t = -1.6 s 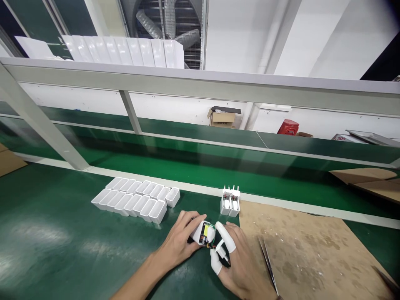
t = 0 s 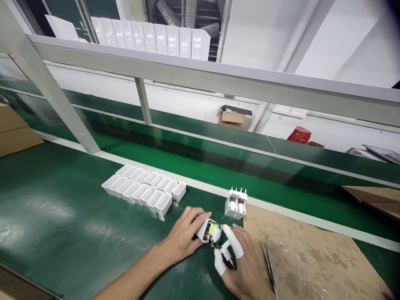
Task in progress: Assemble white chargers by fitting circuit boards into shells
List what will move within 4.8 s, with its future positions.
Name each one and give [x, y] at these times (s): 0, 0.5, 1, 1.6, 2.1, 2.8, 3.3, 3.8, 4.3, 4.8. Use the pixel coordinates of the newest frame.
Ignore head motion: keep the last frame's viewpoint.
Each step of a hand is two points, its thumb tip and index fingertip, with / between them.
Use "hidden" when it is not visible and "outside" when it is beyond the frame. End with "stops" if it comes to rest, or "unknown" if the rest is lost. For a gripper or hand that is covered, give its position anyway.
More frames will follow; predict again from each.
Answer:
white charger shell: [204, 231] [204, 232] [210, 237] [211, 234] [212, 233] [213, 234] [214, 240] [211, 228] [207, 209] [223, 203]
circuit board with white plug cap: [214, 233] [214, 233] [212, 231] [211, 227] [212, 226] [211, 226] [217, 222] [223, 218] [207, 205] [224, 198]
left hand: [205, 233]/[211, 214] [207, 235]/[212, 214] [208, 242]/[213, 214] [209, 242]/[199, 200] [212, 241]/[203, 203] [205, 228]/[210, 217] [215, 252]/[208, 217] [209, 237]/[206, 208] [208, 215]/[203, 194] [218, 208]/[216, 188]
right hand: [226, 247]/[224, 227] [225, 247]/[224, 226] [225, 244]/[218, 229] [226, 246]/[213, 234] [225, 247]/[213, 239] [218, 243]/[212, 229] [222, 236]/[207, 233] [223, 234]/[215, 221] [221, 244]/[219, 225] [221, 242]/[214, 232]

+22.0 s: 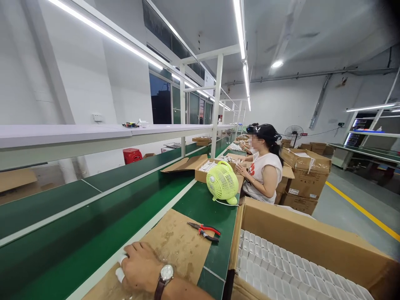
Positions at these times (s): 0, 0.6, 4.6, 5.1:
right hand: [116, 273]/[124, 263] [117, 286]/[119, 288] [167, 206]/[169, 200] [163, 195]/[165, 194]

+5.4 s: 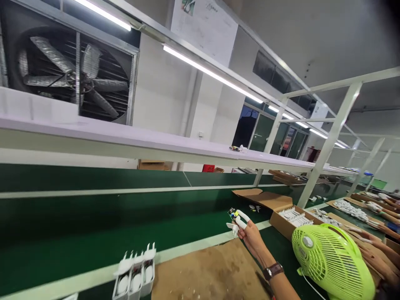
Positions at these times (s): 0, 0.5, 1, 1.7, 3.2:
circuit board with white plug cap: [234, 217] outside outside outside outside
right hand: [238, 220]/[235, 215] outside outside outside outside

